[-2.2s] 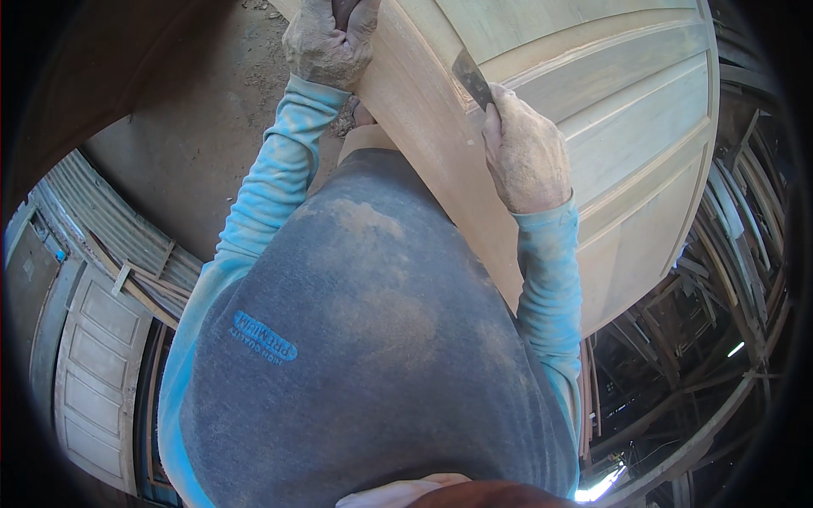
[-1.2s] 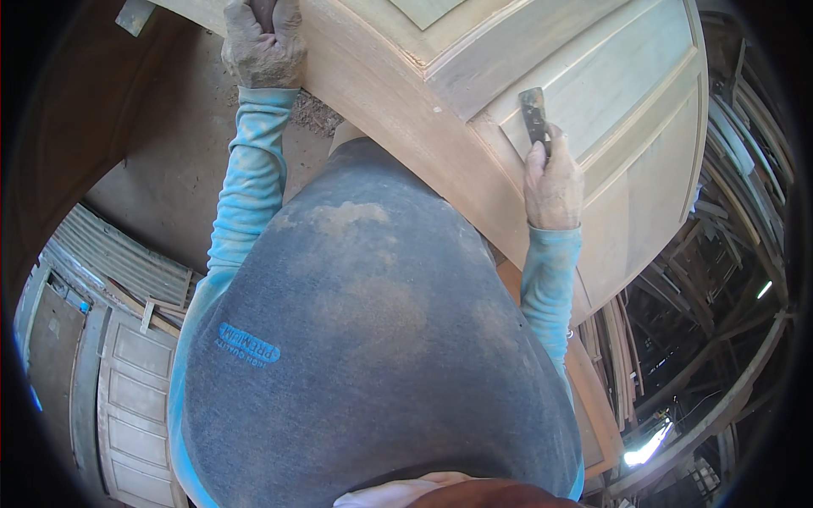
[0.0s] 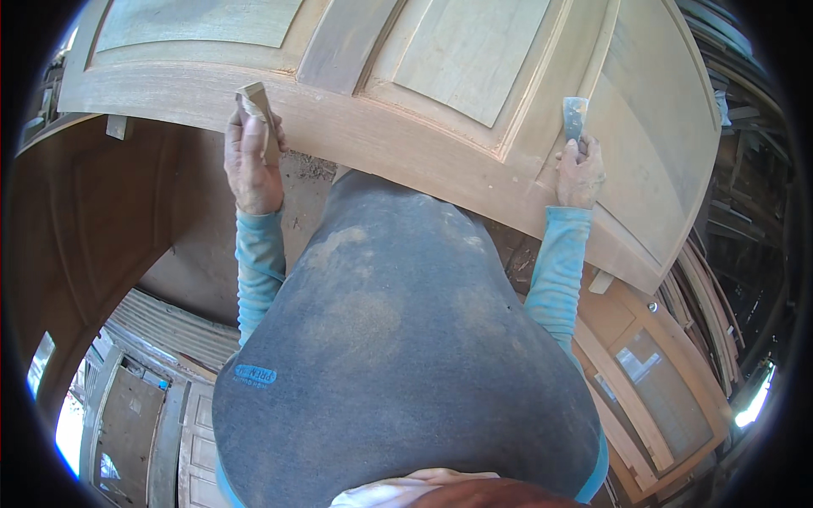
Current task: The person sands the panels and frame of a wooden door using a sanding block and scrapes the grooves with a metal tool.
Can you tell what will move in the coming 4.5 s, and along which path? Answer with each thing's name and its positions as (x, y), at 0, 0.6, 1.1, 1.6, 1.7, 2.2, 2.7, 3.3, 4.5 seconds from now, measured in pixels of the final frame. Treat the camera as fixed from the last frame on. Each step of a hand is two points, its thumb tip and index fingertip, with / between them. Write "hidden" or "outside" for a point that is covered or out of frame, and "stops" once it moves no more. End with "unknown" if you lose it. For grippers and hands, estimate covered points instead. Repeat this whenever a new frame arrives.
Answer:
metal putty knife: (575, 137) (590, 155) stops
small sanding block: (260, 118) (492, 144) (513, 128) (534, 71) (513, 116) (518, 105) (523, 84) (529, 95) (532, 93)
left hand: (254, 122)/(258, 100) (485, 161)/(485, 131) outside outside outside outside outside outside outside
right hand: (571, 143)/(577, 133) (493, 157)/(498, 134) (504, 129)/(522, 131) (518, 82)/(536, 86) (503, 103)/(522, 107) (512, 90)/(529, 89) (516, 70)/(534, 70) (528, 73)/(537, 66) (530, 78)/(537, 68)

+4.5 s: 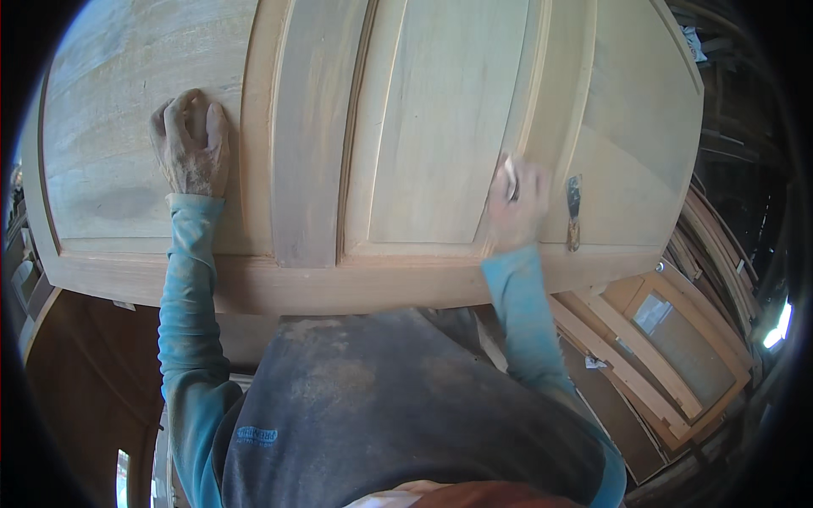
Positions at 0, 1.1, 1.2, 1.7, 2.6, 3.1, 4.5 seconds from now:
small sanding block: (511, 175) (375, 214) (370, 212) outside (363, 149) hidden (251, 196)
left hand: (215, 107)/(200, 90) (111, 107)/(96, 96) (109, 108)/(95, 98) (111, 100)/(103, 93) (104, 111)/(98, 102) (104, 111)/(98, 104) (94, 113)/(83, 103)
right hand: (507, 154)/(514, 141) (371, 211)/(381, 199) (365, 210)/(374, 198) outside (356, 132)/(361, 109) outside (244, 193)/(248, 183)

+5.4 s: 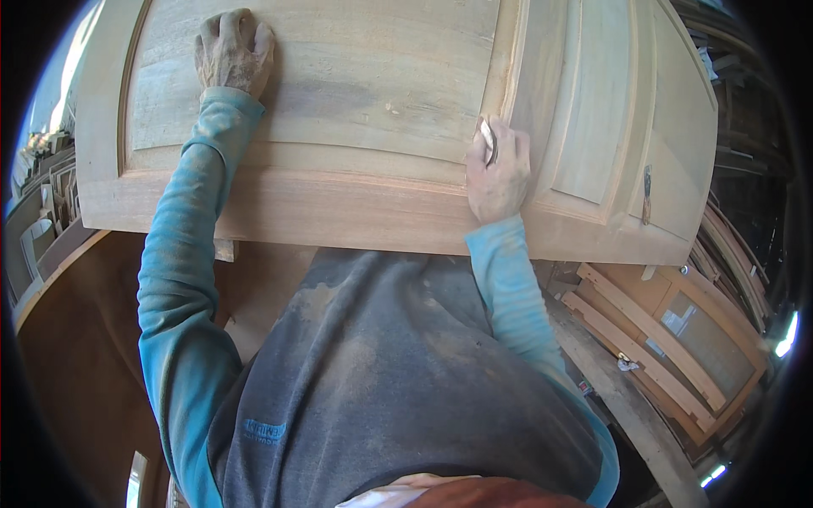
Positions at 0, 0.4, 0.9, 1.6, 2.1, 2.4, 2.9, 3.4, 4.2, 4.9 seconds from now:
small sanding block: (489, 140) (505, 24) hidden hidden (532, 0) (498, 101) (512, 42) (450, 73) (309, 174) (131, 128)
left hand: (260, 25)/(246, 11) (266, 27)/(251, 8) (272, 30)/(255, 11) (277, 22)/(261, 4) (269, 26)/(253, 9) (263, 29)/(248, 12) (266, 27)/(251, 10) (260, 29)/(248, 17) (330, 196)/(297, 148) (138, 134)/(126, 116)
right hand: (484, 132)/(492, 116) (502, 27)/(510, 18) outside outside outside (488, 84)/(497, 78) (504, 38)/(511, 40) outside (295, 158)/(305, 139) (338, 130)/(353, 111)

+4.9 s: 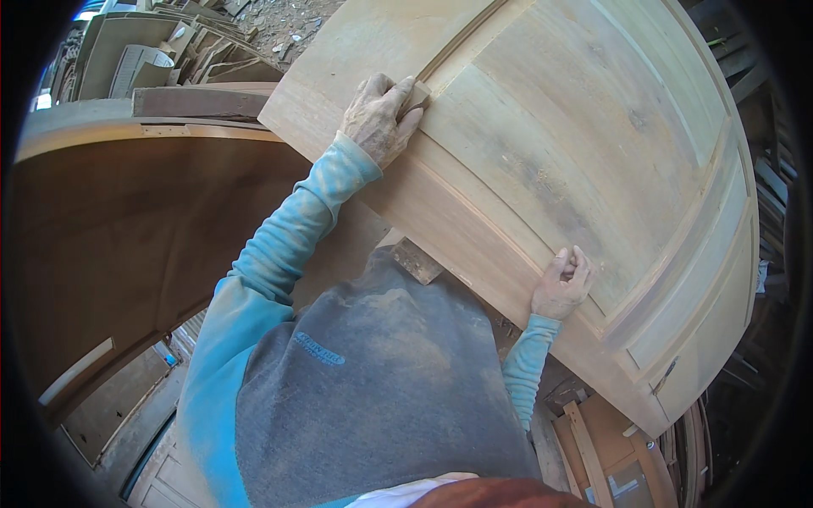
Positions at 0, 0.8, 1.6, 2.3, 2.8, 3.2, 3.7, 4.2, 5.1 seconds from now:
small sanding block: (412, 98) (488, 32) (454, 60) (421, 91) (444, 62) (460, 42) (495, 148) (518, 277) (555, 270)
left hand: (415, 111)/(414, 82) (495, 33)/(484, 24) outside (424, 96)/(419, 77) outside (471, 43)/(460, 31) (572, 37)/(560, 25) (521, 284)/(507, 268) (307, 139)/(279, 143)
right hand: (562, 253)/(576, 247) (555, 259)/(570, 256) (547, 261)/(566, 258) (555, 260)/(567, 259) (564, 254)/(574, 253) (560, 254)/(567, 254) (562, 253)/(578, 252) (509, 299)/(535, 289) (552, 271)/(562, 262)

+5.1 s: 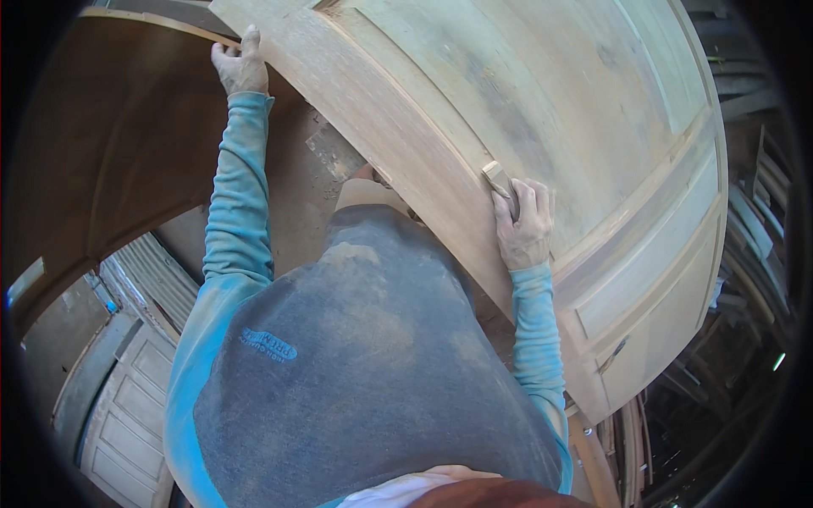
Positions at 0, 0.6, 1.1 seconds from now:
small sanding block: (500, 185) (429, 85) (383, 42)
left hand: (256, 27)/(230, 37) (269, 26)/(273, 29) (269, 28)/(277, 32)
right hand: (497, 186)/(509, 176) (414, 85)/(427, 75) (381, 57)/(391, 45)

